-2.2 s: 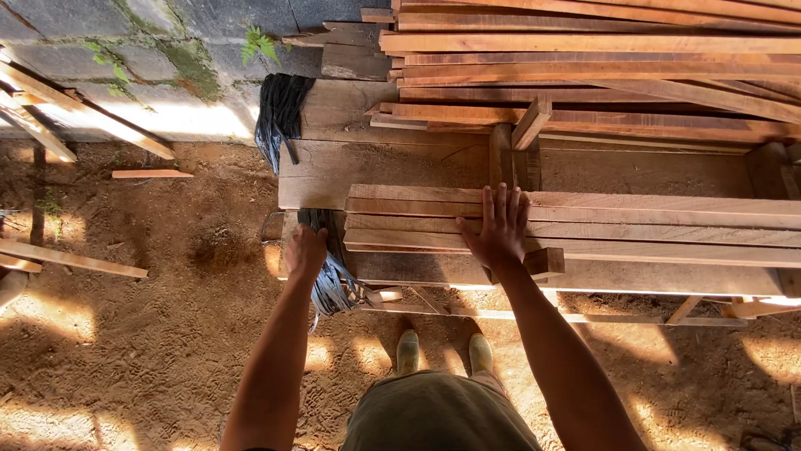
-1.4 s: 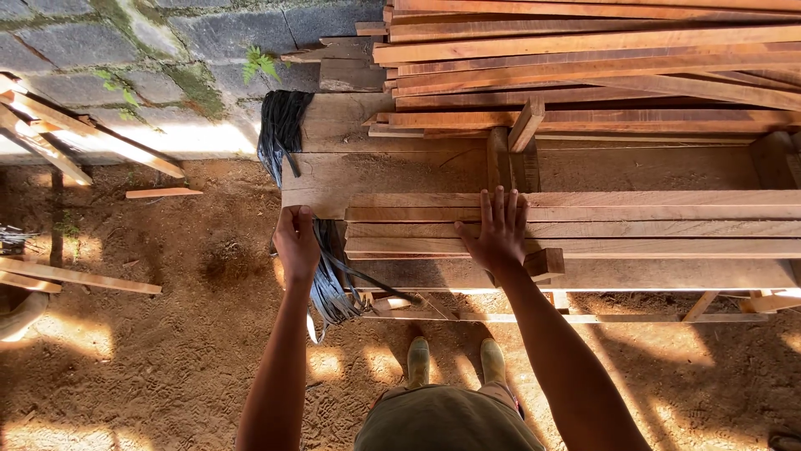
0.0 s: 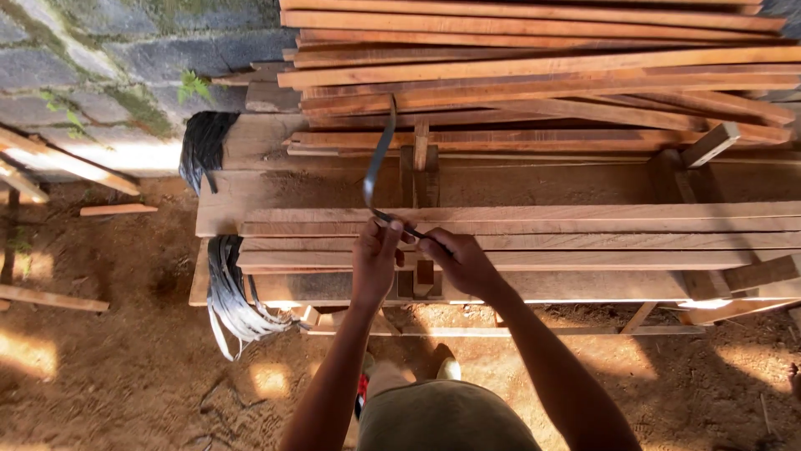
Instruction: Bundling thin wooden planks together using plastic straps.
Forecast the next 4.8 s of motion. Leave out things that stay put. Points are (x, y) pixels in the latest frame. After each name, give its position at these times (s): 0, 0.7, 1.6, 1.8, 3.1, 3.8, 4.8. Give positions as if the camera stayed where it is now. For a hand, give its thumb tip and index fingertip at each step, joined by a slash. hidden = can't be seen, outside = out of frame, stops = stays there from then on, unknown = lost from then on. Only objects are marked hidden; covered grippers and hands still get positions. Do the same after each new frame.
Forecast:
black plastic strap: (398, 225) (405, 195) (424, 196) (450, 204) (509, 198) (527, 203) (543, 234)
left hand: (396, 222)/(404, 228) (317, 179)/(340, 175) (382, 185)/(394, 188) (422, 196)/(429, 198) (487, 197)/(486, 202) (520, 251)/(506, 223) (504, 274)/(509, 265)
right hand: (428, 245)/(422, 254) (514, 224)/(507, 235) (553, 219)/(542, 225) (562, 206)/(571, 179) (539, 198)/(533, 192) (518, 202)/(516, 203) (516, 215)/(517, 216)

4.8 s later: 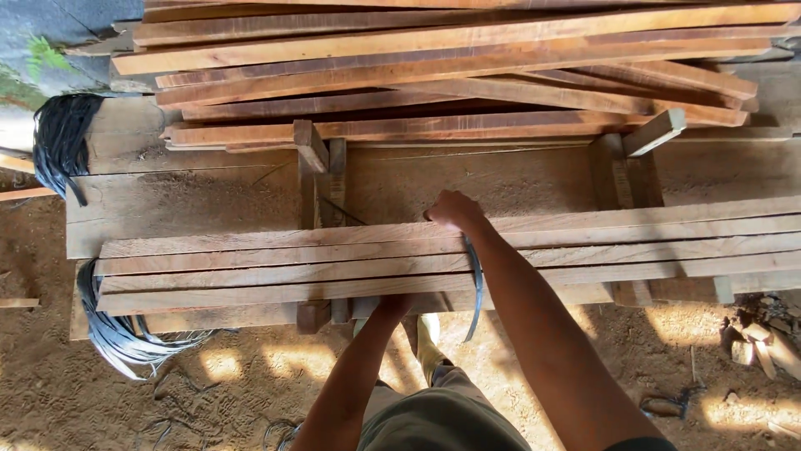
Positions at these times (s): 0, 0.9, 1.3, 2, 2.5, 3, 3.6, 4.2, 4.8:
black plastic strap: (466, 238) (448, 225) (446, 260) (425, 268) (387, 231) (384, 271) (365, 264) (358, 234) (362, 264)
left hand: (425, 280)/(432, 269) (393, 325)/(401, 319) (386, 345)/(391, 345) (365, 352)/(373, 337) (368, 308)/(374, 299) (376, 228)/(377, 225) (367, 226)/(379, 228) (348, 223)/(372, 220) (377, 225)/(370, 224)
right hand: (435, 218)/(440, 215) (442, 246)/(445, 238) (435, 311)/(435, 302) (420, 310)/(412, 293) (392, 229)/(388, 227) (389, 203)/(384, 203) (383, 183)/(376, 182) (378, 211)/(372, 205) (378, 219)/(377, 212)

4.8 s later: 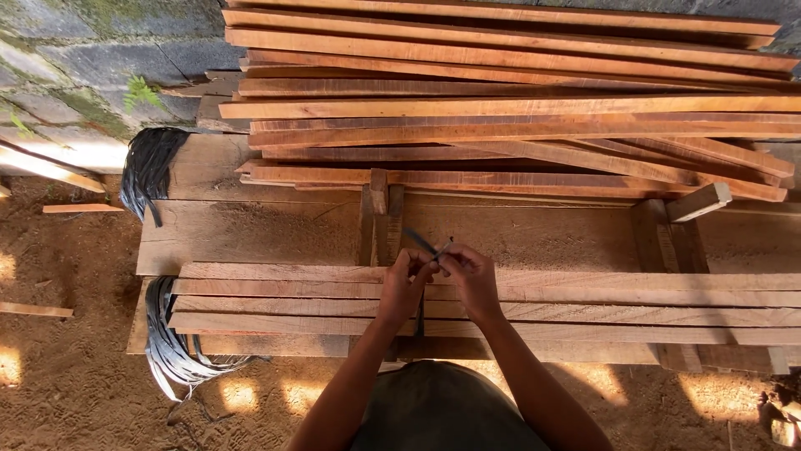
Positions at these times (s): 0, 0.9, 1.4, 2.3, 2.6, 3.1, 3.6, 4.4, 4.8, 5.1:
left hand: (436, 265)/(429, 263) (431, 264)/(436, 284) (426, 256)/(436, 274) (434, 262)/(433, 251) (430, 265)/(427, 262) (429, 265)/(423, 258) (423, 259)/(426, 262) (419, 258)/(426, 259) (412, 263)/(418, 269) (411, 255)/(417, 260)
right hand: (437, 259)/(437, 252) (451, 274)/(447, 277) (450, 272)/(437, 266) (434, 249)/(436, 252) (441, 250)/(442, 254) (438, 258)/(439, 249) (444, 250)/(445, 254) (440, 255)/(441, 250) (438, 247)/(444, 256) (440, 255)/(438, 248)

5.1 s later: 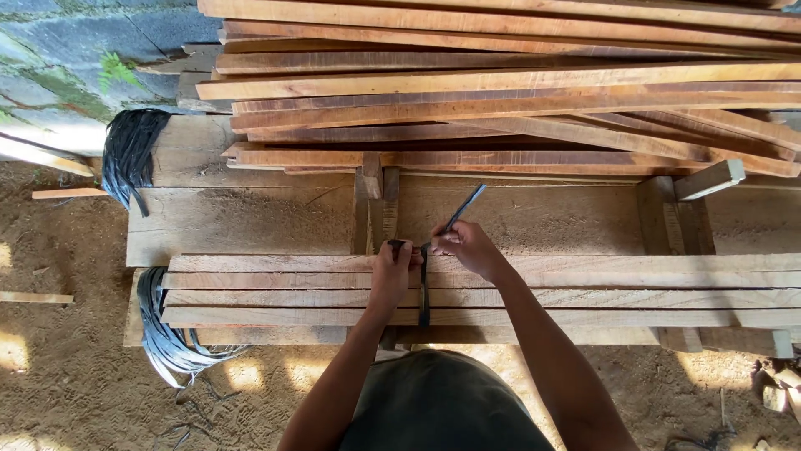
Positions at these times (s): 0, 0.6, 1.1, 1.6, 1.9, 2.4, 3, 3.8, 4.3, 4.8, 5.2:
black plastic strap: (424, 287) (422, 288) (424, 286) (420, 290) (422, 291) (415, 284) (418, 290) (417, 296) (415, 292) (407, 292) (405, 289)
left hand: (405, 243)/(412, 248) (406, 248)/(416, 246) (413, 245)/(417, 249) (402, 261)/(401, 268) (415, 239)/(427, 251) (397, 243)/(394, 260) (393, 252)/(390, 262) (398, 253)/(390, 270) (392, 249)/(388, 260) (391, 247)/(383, 258) (386, 249)/(381, 261)
right hand: (436, 242)/(433, 235) (433, 259)/(429, 246) (430, 246)/(434, 243) (433, 239)/(436, 243) (427, 208)/(421, 219) (423, 201)/(428, 208) (402, 210)/(418, 219) (424, 208)/(420, 218) (409, 213)/(411, 228) (407, 206)/(405, 222) (404, 206)/(402, 221)

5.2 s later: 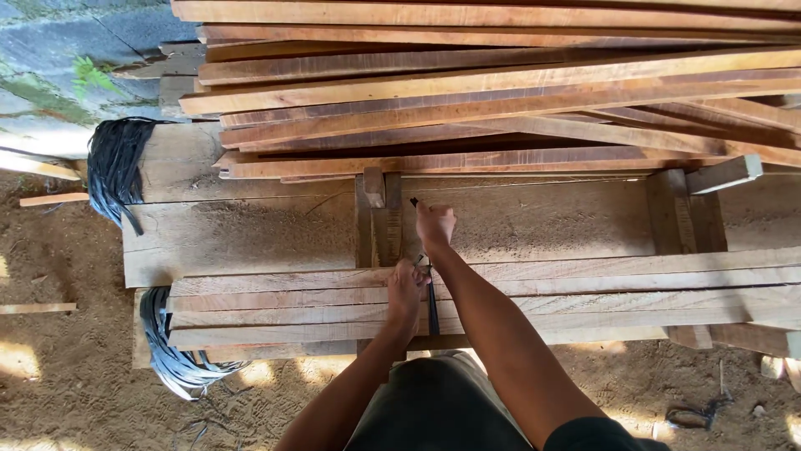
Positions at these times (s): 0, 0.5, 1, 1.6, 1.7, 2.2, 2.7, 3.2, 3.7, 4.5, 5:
left hand: (412, 265)/(409, 279) (420, 269)/(414, 283) (413, 262)/(406, 280) (420, 272)/(411, 283) (422, 269)/(412, 281) (420, 270)/(411, 281) (425, 269)/(422, 280) (434, 265)/(423, 274) (409, 240)/(409, 249) (407, 272)/(413, 256) (395, 278)/(401, 260)
right hand: (421, 209)/(421, 225) (419, 217)/(424, 230) (423, 207)/(420, 222) (422, 214)/(424, 233) (425, 214)/(424, 231) (426, 212)/(424, 228) (425, 216)/(427, 234) (462, 223)/(460, 240) (441, 296)/(437, 278) (434, 294)/(423, 274) (437, 297)/(424, 277)

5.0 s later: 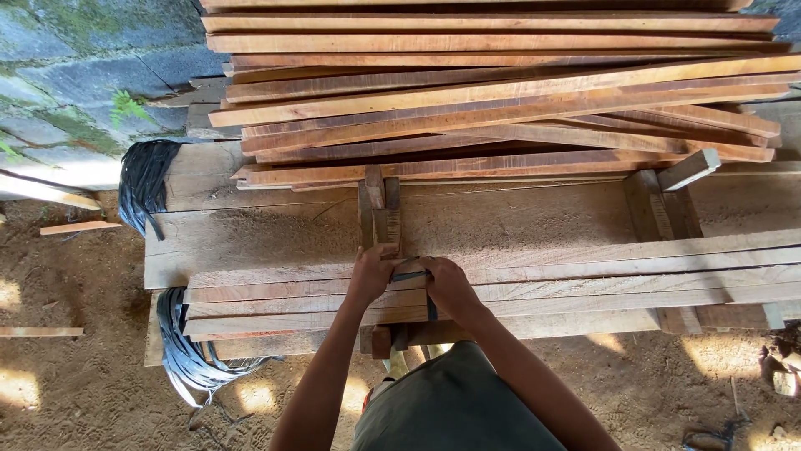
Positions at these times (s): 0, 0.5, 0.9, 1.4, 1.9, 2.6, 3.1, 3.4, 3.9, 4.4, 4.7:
left hand: (391, 260)/(397, 244) (405, 274)/(404, 263) (419, 239)/(412, 263) (430, 240)/(423, 259) (430, 255)/(422, 244) (429, 257)/(424, 257) (429, 256)/(427, 255) (429, 255)/(427, 254) (425, 263)/(416, 251) (425, 256)/(407, 253) (421, 256)/(407, 252)
right hand: (430, 275)/(418, 259) (430, 275)/(419, 257) (430, 277)/(421, 258) (450, 277)/(436, 264) (454, 255)/(441, 251) (418, 218)/(420, 198) (431, 269)/(431, 252) (430, 267)/(429, 254) (429, 264)/(424, 252) (425, 260)/(425, 253) (425, 259)/(436, 259)

